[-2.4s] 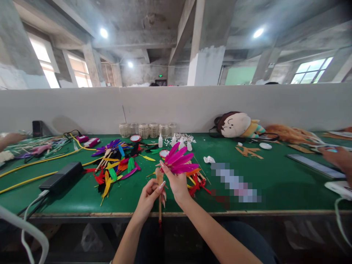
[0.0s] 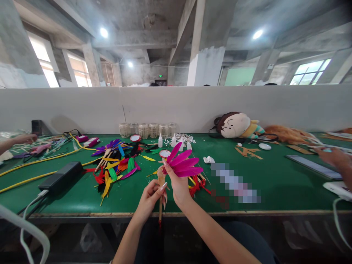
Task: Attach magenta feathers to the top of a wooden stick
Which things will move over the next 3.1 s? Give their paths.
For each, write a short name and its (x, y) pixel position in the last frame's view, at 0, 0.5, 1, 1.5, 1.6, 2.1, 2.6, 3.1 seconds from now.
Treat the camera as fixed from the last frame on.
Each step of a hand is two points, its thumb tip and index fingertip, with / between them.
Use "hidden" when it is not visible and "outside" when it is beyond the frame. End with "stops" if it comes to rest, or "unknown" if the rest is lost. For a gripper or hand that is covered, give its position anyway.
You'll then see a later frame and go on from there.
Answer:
wooden stick with magenta feathers: (162, 174) (162, 174) (162, 173) (161, 174) (161, 174) (161, 174) (162, 174) (153, 172)
left hand: (165, 187)/(164, 188) (165, 187)/(164, 188) (165, 187)/(164, 187) (165, 186)/(164, 188) (165, 187)/(164, 188) (165, 188)/(163, 189) (166, 187)/(165, 189) (157, 179)/(160, 176)
right hand: (165, 164)/(166, 160) (164, 164)/(164, 160) (163, 165)/(162, 162) (163, 165)/(161, 162) (163, 165)/(161, 162) (162, 165)/(162, 164) (164, 166)/(162, 162) (185, 177)/(184, 160)

